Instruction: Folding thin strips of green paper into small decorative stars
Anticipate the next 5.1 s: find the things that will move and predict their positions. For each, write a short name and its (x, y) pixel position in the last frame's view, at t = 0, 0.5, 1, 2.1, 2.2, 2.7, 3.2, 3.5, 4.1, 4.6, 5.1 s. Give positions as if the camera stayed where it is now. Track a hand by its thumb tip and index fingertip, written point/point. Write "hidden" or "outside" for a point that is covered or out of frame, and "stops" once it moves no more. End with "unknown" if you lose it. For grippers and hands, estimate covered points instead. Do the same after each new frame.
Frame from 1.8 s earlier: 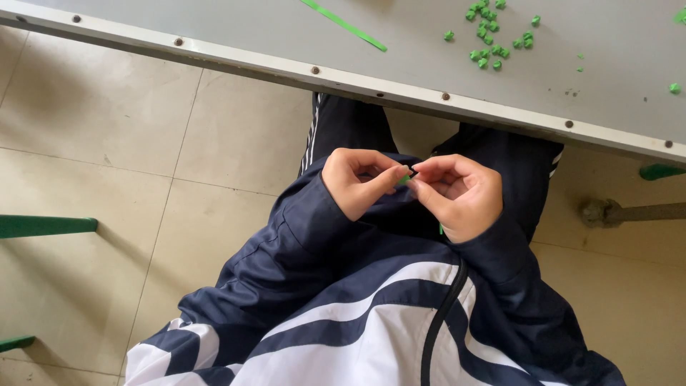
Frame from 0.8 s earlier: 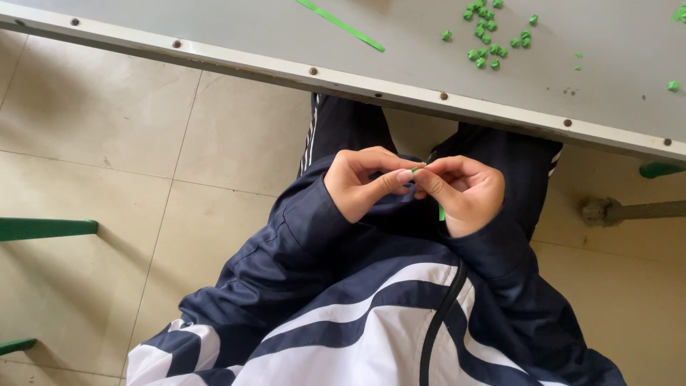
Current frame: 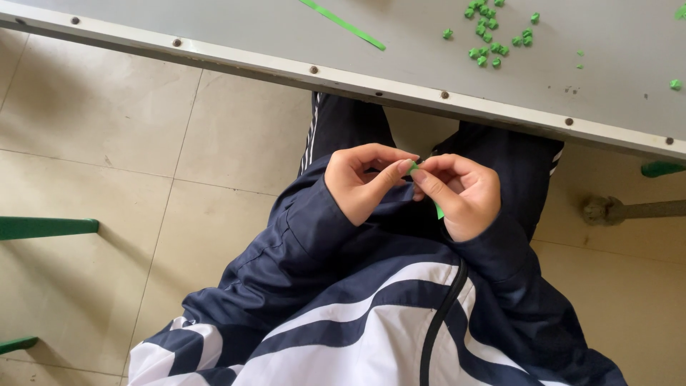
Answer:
partly folded green paper star: (414, 167) (427, 179) (414, 172) (424, 179) (424, 179) (416, 168) (413, 172) (412, 172) (416, 177) (424, 168) (417, 166)
left hand: (410, 162)/(412, 155) (416, 170)/(414, 159) (404, 160)/(408, 160) (425, 177)/(427, 166) (425, 177)/(430, 168) (415, 166)/(416, 156) (409, 163)/(409, 162) (410, 166)/(408, 164) (412, 168)/(414, 170) (423, 163)/(421, 151) (418, 158)/(421, 149)
right hand: (413, 171)/(418, 169) (408, 175)/(411, 169) (414, 169)/(419, 164) (420, 183)/(431, 170) (421, 180)/(431, 171) (424, 169)/(428, 165) (425, 168)/(429, 164) (425, 167)/(430, 164) (426, 165)/(428, 163) (429, 161)/(435, 160) (425, 161)/(429, 162)

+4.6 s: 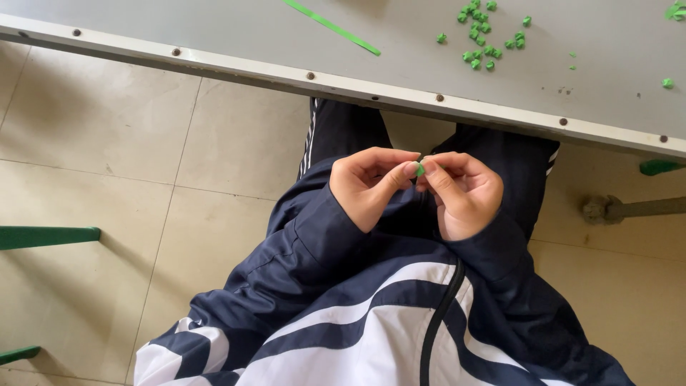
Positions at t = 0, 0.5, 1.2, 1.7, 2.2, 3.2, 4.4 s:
partly folded green paper star: (419, 169) (412, 168) (404, 170) (404, 181) (406, 175) (417, 168) (415, 173)
left hand: (417, 165)/(415, 153) (412, 160)/(416, 151) (403, 158)/(404, 156) (406, 173)/(404, 170) (412, 188)/(410, 165) (418, 174)/(414, 156) (410, 168)/(411, 169)
right hand: (424, 163)/(430, 161) (420, 163)/(424, 164) (413, 169)/(418, 166) (412, 171)/(418, 166) (417, 167)/(422, 164) (427, 164)/(435, 160) (424, 169)/(431, 163)

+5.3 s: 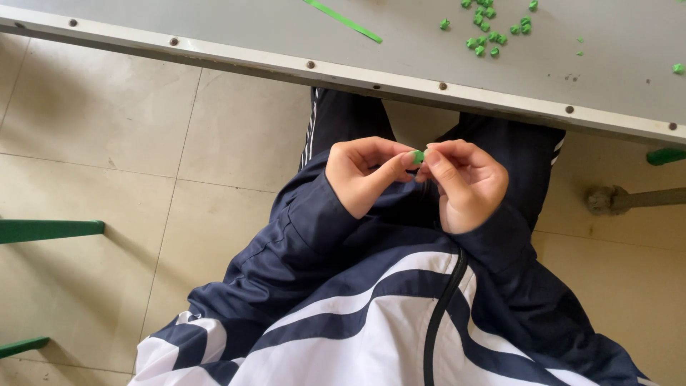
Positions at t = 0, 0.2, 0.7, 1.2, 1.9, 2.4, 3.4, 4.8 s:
partly folded green paper star: (418, 157) (415, 155) (420, 162) (416, 170) (424, 168) (427, 172) stops
left hand: (414, 156)/(415, 148) (411, 154)/(411, 147) (416, 162)/(416, 149) (412, 167)/(417, 161) (418, 162)/(424, 155) (423, 162)/(430, 159) (424, 168)/(429, 167) (426, 168)/(442, 163)
right hand: (429, 153)/(433, 150) (429, 153)/(425, 151) (424, 153)/(428, 157) (429, 157)/(435, 158) (429, 175)/(425, 173) (430, 182)/(426, 177) (438, 178)/(433, 182) (444, 180)/(436, 177)

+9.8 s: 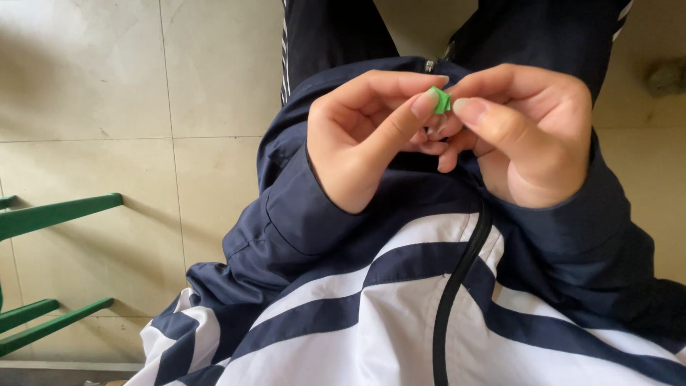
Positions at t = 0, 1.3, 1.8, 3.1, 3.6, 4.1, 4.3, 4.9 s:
partly folded green paper star: (441, 101) (408, 78) (442, 143) (433, 163) stops
left hand: (427, 103)/(441, 83) (410, 82)/(407, 65) (429, 149)/(443, 140) (426, 172)/(435, 162) (426, 172)/(438, 146) (427, 172)/(444, 155) (423, 172)/(441, 151) (422, 169)/(439, 156)
right hand: (460, 103)/(448, 100) (417, 91)/(415, 81) (466, 158)/(452, 150) (451, 170)/(444, 172) (453, 166)/(444, 166) (450, 167)/(446, 165) (449, 169)/(444, 166) (447, 169)/(441, 169)

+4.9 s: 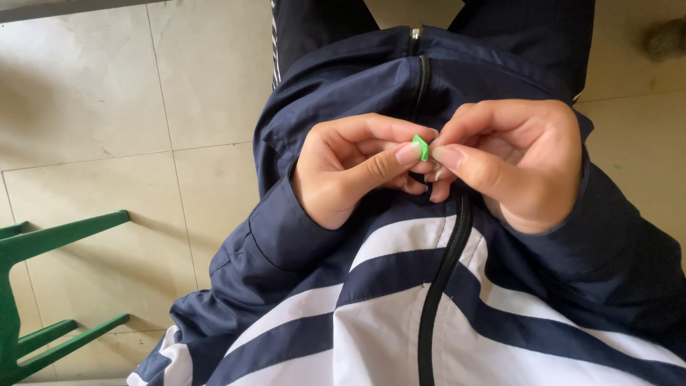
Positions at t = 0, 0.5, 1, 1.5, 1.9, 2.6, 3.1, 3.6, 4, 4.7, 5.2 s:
left hand: (415, 152)/(431, 138) (410, 143)/(423, 125) (413, 151)/(426, 132) (413, 149)/(427, 131) (415, 153)/(427, 138) (412, 159)/(429, 126) (416, 166)/(424, 134) (414, 167)/(417, 127) (415, 167)/(414, 130) (419, 165)/(414, 131) (409, 156)/(409, 134)
right hand: (440, 151)/(435, 151) (433, 145)/(436, 147) (436, 146)/(435, 149) (434, 146)/(433, 149) (430, 152)/(434, 158) (433, 146)/(436, 154) (432, 158)/(431, 163) (431, 157)/(432, 159) (428, 161)/(430, 164) (427, 157)/(431, 162) (426, 155)/(430, 157)

